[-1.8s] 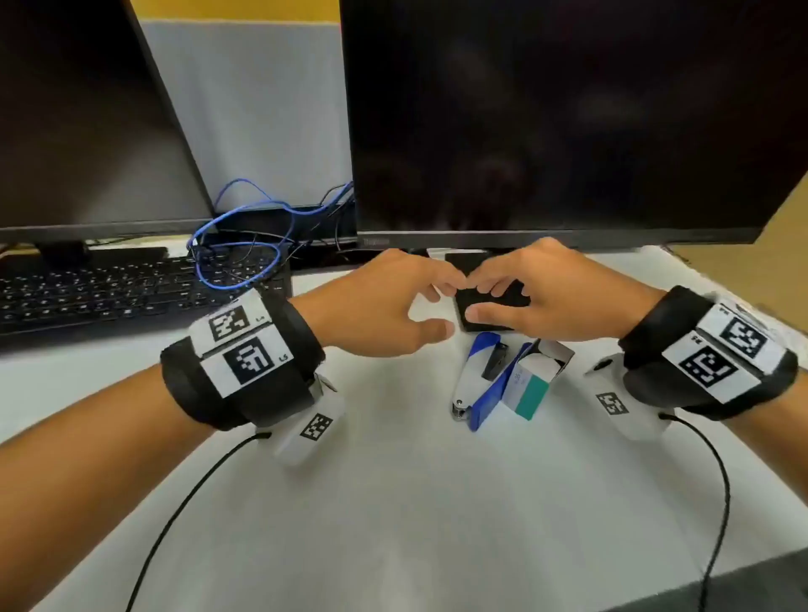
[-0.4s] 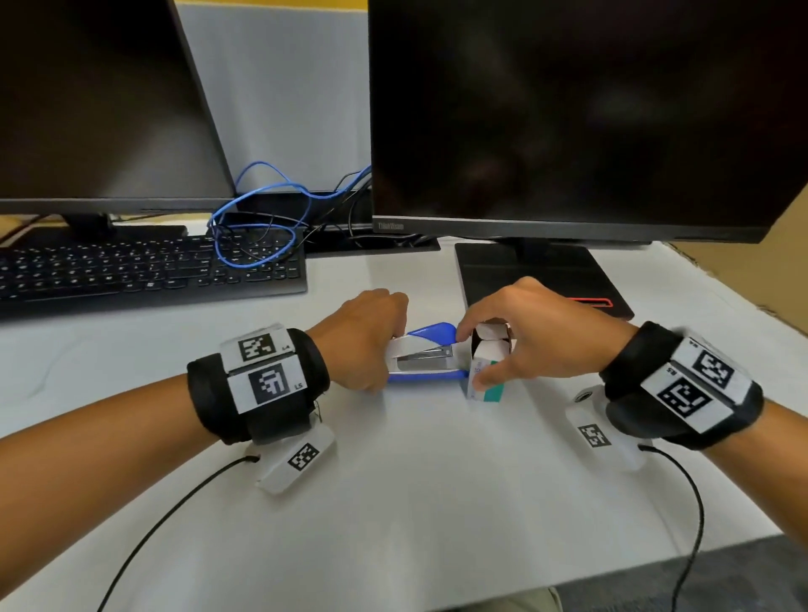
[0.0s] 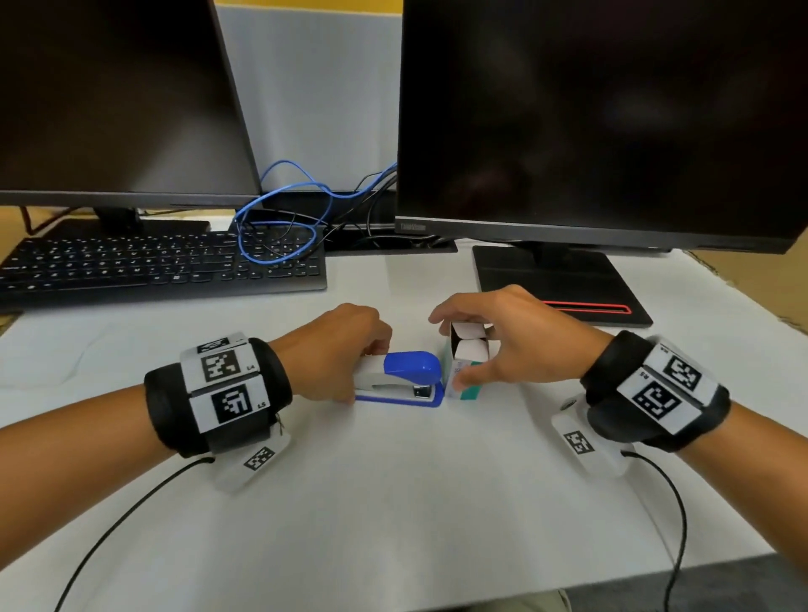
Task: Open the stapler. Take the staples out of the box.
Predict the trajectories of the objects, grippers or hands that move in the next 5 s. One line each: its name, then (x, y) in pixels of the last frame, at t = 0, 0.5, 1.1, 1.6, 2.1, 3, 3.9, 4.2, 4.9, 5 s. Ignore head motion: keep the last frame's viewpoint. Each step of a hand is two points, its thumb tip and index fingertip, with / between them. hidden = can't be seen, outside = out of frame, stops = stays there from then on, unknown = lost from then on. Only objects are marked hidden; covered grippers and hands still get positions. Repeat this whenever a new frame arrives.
blue and white stapler: (396, 379) (373, 377) (342, 373) (323, 383) (326, 385) (197, 381) stops
white and teal staple box: (468, 362) (431, 394) (431, 394) (431, 394) (431, 394) (442, 375) (453, 382) stops
left hand: (357, 391)/(377, 357) (388, 369)/(396, 352) (312, 333)/(338, 278) (240, 389)/(239, 357) (245, 403)/(251, 385) (445, 360)/(446, 328) (459, 371)/(452, 356) (455, 373)/(452, 355) (441, 370)/(416, 370) (440, 370)/(419, 372)
right hand: (451, 385)/(431, 321) (401, 388)/(407, 357) (392, 377)/(408, 370) (391, 373)/(402, 369) (392, 374)/(403, 371) (441, 354)/(437, 328) (470, 335)/(450, 340) (485, 331)/(456, 341) (465, 355)/(482, 353) (463, 355)/(478, 353)

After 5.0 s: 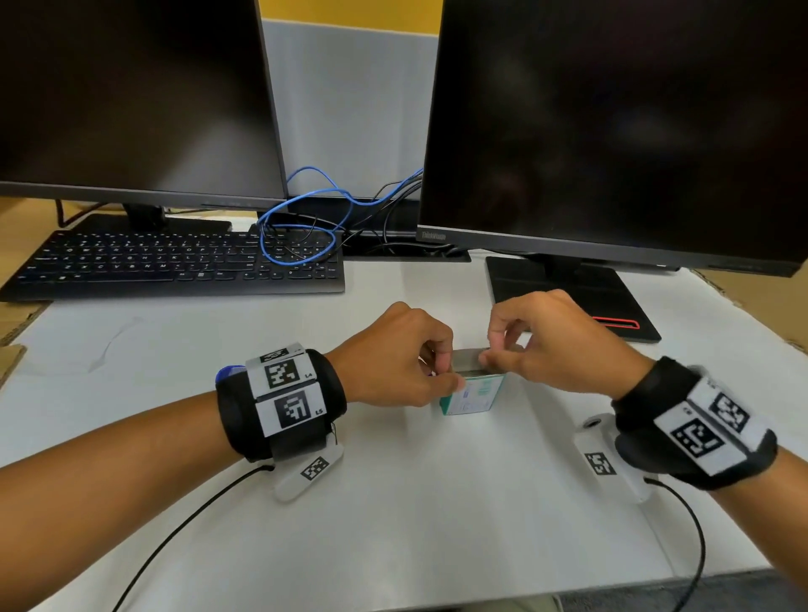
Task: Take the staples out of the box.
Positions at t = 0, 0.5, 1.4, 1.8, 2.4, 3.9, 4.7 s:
strip of metal staples: hidden hidden hidden (467, 320) (444, 314) (442, 323) (432, 344)
left hand: (458, 374)/(437, 375) (456, 374)/(439, 375) (455, 373)/(436, 375) (464, 342)/(453, 307) (432, 305)/(436, 295) (422, 309)/(426, 301) (411, 328)/(416, 321)
right hand: (481, 361)/(495, 359) (464, 368)/(457, 374) (473, 369)/(474, 374) (465, 324)/(465, 321) (452, 318)/(439, 271) (461, 342)/(455, 313) (473, 356)/(461, 337)

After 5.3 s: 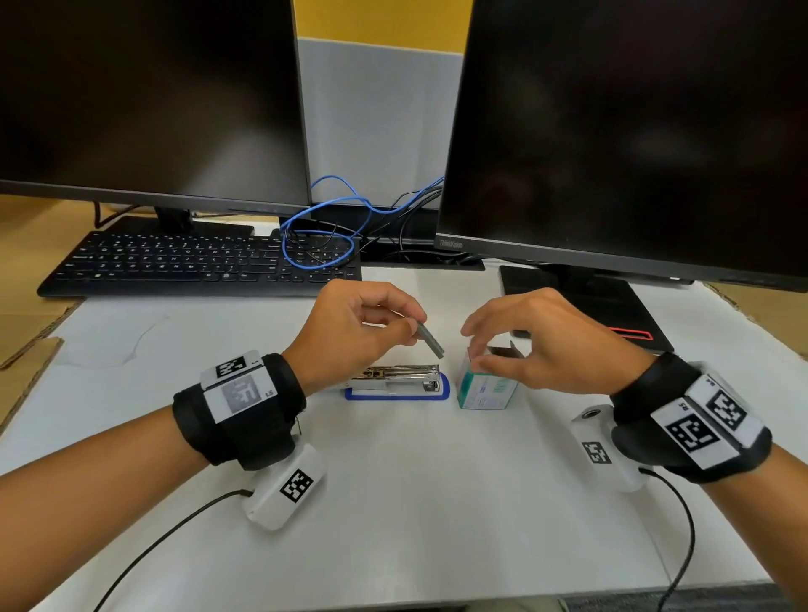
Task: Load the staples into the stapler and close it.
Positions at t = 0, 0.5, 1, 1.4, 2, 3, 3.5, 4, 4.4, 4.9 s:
blue and white stapler: (391, 382) (391, 382) (391, 382) (391, 382) (391, 382) (391, 382) (391, 389) (381, 387) (357, 387) (354, 386)
white and teal staple box: (489, 382) (487, 380) (477, 344) (476, 320) stops
strip of metal staples: (429, 339) (422, 339) (418, 333) (411, 342) (401, 351) (404, 368) hidden hidden hidden hidden
left hand: (408, 326)/(420, 318) (399, 326)/(408, 316) (395, 322)/(405, 313) (396, 332)/(398, 326) (400, 353)/(399, 347) (392, 367)/(393, 367) (387, 378)/(394, 364) (374, 400)/(368, 369) (295, 396)/(283, 377) (285, 370)/(281, 356)
right hand: (476, 363)/(472, 359) (508, 393)/(522, 344) (472, 349)/(484, 324) (414, 363)/(408, 342) (410, 356)/(405, 350) (414, 374)/(409, 369) (404, 383)/(386, 370) (420, 380)/(402, 371) stops

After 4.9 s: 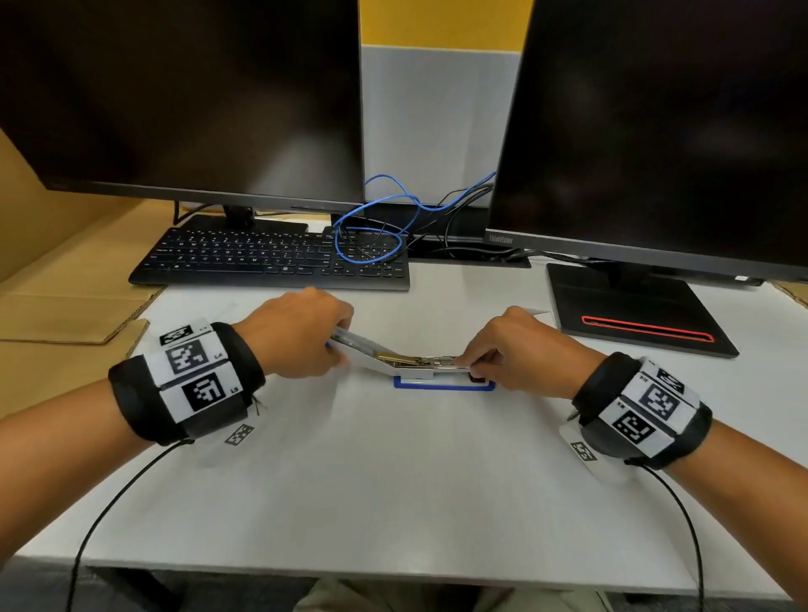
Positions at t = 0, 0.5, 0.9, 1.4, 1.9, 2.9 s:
blue and white stapler: (414, 367) (421, 361) (444, 354) (463, 361) (442, 342) (449, 311)
white and teal staple box: (533, 313) (533, 313) (533, 313) (533, 313) (526, 335) (521, 313)
left hand: (343, 355)/(339, 341) (389, 338)/(413, 296) (428, 344)/(446, 313) (434, 362)/(457, 347) (425, 347)/(427, 330) (435, 320)/(436, 283)
right hand: (473, 365)/(455, 359) (472, 366)/(454, 359) (471, 373)/(460, 359) (496, 366)/(498, 344) (529, 334)/(537, 328) (518, 312)/(526, 303)

